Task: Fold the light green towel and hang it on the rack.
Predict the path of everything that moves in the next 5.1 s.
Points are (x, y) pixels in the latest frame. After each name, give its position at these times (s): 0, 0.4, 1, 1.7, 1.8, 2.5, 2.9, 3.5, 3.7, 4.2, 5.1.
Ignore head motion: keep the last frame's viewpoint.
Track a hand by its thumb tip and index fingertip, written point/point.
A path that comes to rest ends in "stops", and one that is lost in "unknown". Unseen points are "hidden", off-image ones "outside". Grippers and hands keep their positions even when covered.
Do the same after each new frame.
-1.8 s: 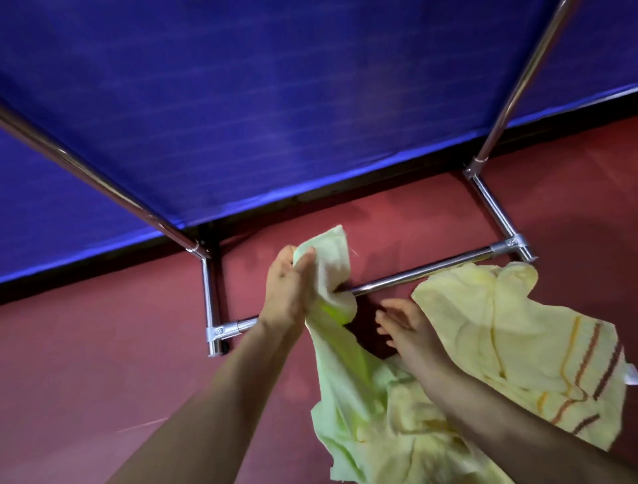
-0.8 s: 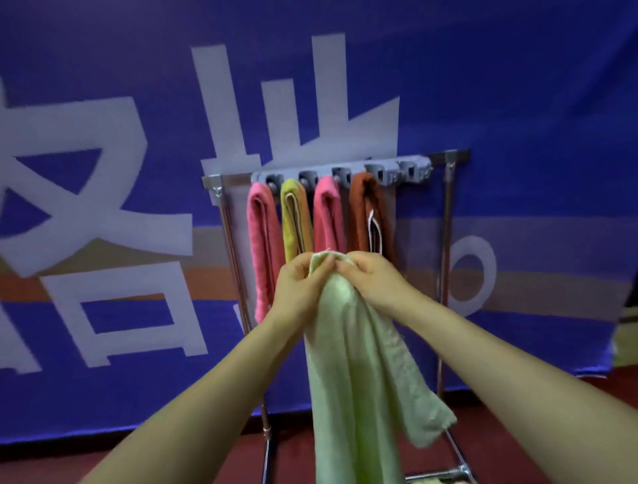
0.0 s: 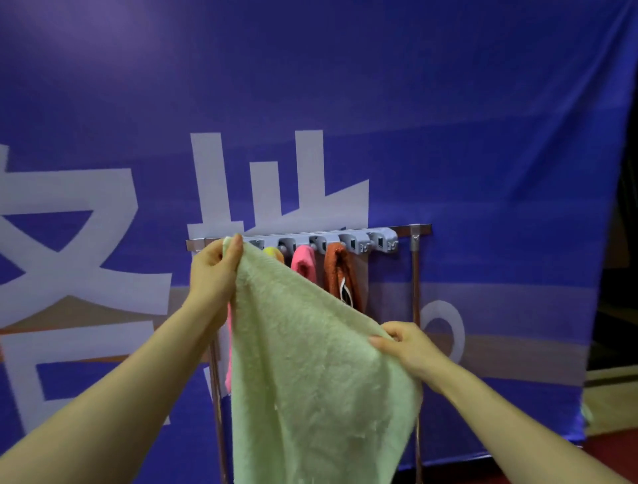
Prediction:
light green towel: (314, 384) (315, 385) (327, 400) (327, 406) (326, 408) (334, 405) (341, 390) (337, 385) (318, 366) (314, 387) (351, 383)
left hand: (239, 233)/(248, 250) (217, 253)/(219, 278) (223, 294)/(221, 316) (322, 305)/(324, 303) (320, 304)/(324, 301) (317, 289)/(318, 309) (317, 330)/(301, 320) (286, 293)/(269, 304) (286, 258)/(272, 272) (287, 272)/(269, 281) (297, 326)/(344, 316)
right hand: (365, 342)/(375, 350) (386, 325)/(403, 325) (397, 288)/(414, 300) (322, 288)/(322, 292) (319, 288)/(319, 291) (330, 286)/(324, 284) (332, 271)/(328, 267) (365, 263)/(361, 261) (373, 237)/(370, 240) (366, 262)/(362, 263) (349, 267)/(346, 269)

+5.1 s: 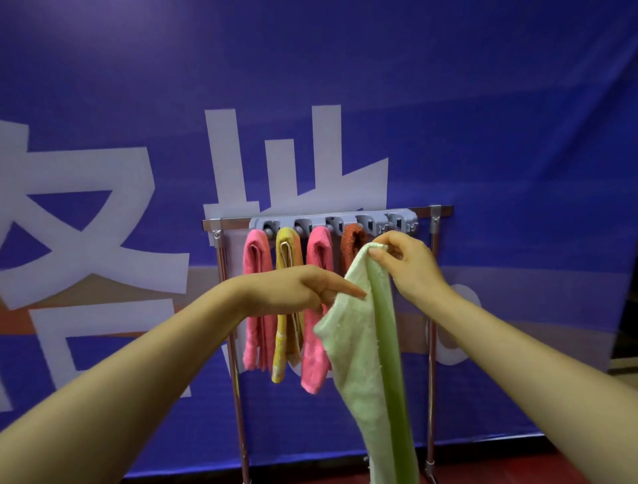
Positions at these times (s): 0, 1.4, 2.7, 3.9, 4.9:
light green towel: (371, 364) (347, 361) (343, 347) (383, 314) (408, 272)
left hand: (317, 307)/(365, 298) (348, 237)/(326, 247) (344, 324)/(349, 342) unknown
right hand: (369, 247)/(367, 250) (354, 243)/(351, 237) (516, 283)/(525, 290) (402, 293)/(373, 296) unknown

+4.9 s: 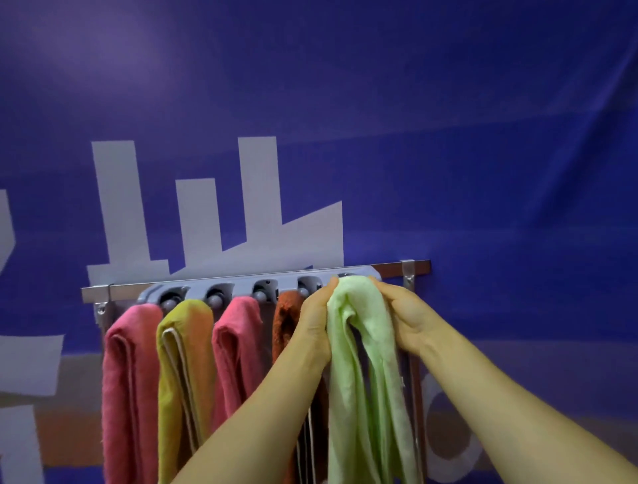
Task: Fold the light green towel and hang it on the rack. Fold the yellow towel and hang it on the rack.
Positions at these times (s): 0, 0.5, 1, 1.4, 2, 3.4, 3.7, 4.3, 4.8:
light green towel: (367, 369) (345, 379) (348, 408) (351, 360) stops

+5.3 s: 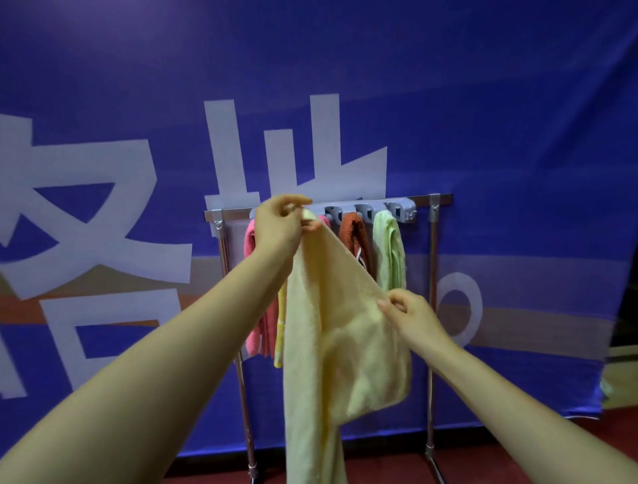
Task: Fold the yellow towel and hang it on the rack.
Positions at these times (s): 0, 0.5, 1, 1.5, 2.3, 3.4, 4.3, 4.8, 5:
pale yellow towel: (329, 349) (374, 370) (384, 372) (328, 359) (352, 358) (355, 365) (359, 345) (366, 336) (364, 341)
left hand: (292, 213)/(307, 201) (274, 289)/(288, 291) (278, 252)/(271, 266) (250, 228)/(247, 242) (250, 267)/(245, 283) (349, 269)/(352, 267) (360, 306)/(335, 304) (317, 255)/(298, 254) (315, 257)/(294, 257)
right hand: (376, 299)/(377, 314) (384, 260)/(395, 277) (397, 280)/(416, 291) (421, 278)/(432, 291) (430, 245)/(430, 257) (348, 248)/(338, 247) (377, 230)/(366, 228) (400, 218)/(388, 215) (397, 229)/(387, 227)

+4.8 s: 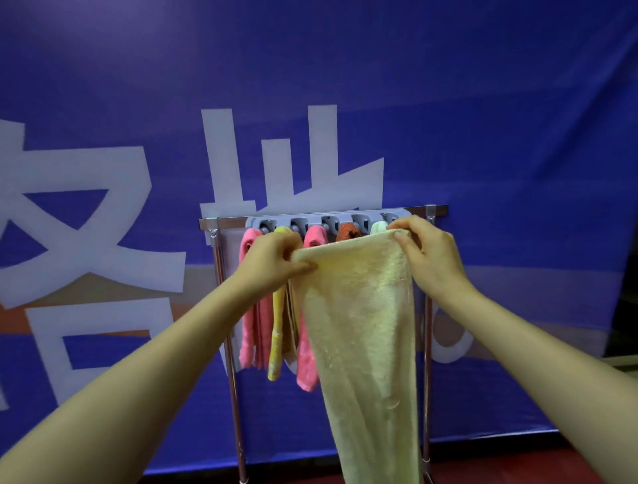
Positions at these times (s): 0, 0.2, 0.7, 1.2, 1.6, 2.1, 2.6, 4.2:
pale yellow towel: (366, 354) (362, 360) (349, 367) (389, 374) (385, 371) (342, 370) (358, 370) (343, 328)
left hand: (315, 268)/(295, 267) (313, 269)/(291, 270) (325, 273)/(320, 269) (341, 309)/(359, 305) (384, 282)/(380, 290) (377, 259)/(352, 255) (376, 270)/(356, 258) (334, 309)/(348, 311)
right hand: (398, 231)/(386, 228) (395, 242)/(385, 240) (398, 246)/(389, 245) (393, 250)/(383, 253) (381, 250)/(370, 249) (368, 254)/(360, 249) (367, 253)/(359, 250) (499, 299)/(500, 296)

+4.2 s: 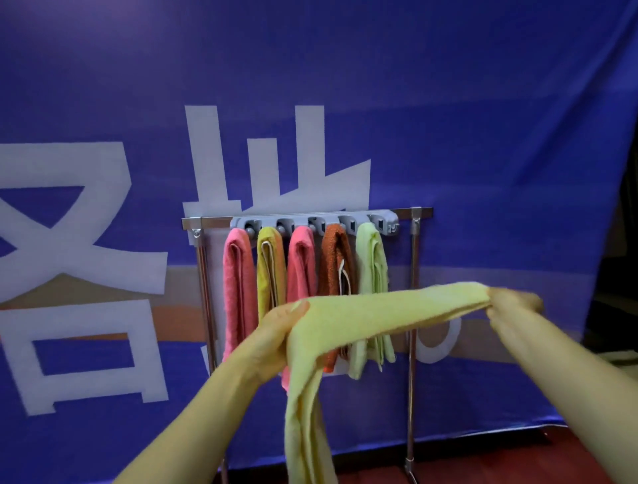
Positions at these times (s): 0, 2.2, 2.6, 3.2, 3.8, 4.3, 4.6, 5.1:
pale yellow towel: (329, 329) (410, 276) (396, 293) (393, 299) (389, 358) stops
left hand: (318, 312)/(333, 313) (398, 211)/(407, 214) (391, 225)/(390, 231) (388, 275)/(391, 281) outside outside outside outside
right hand: (481, 300)/(482, 297) (408, 207)/(398, 214) (394, 229)/(388, 239) (408, 261)/(400, 274) outside outside outside outside

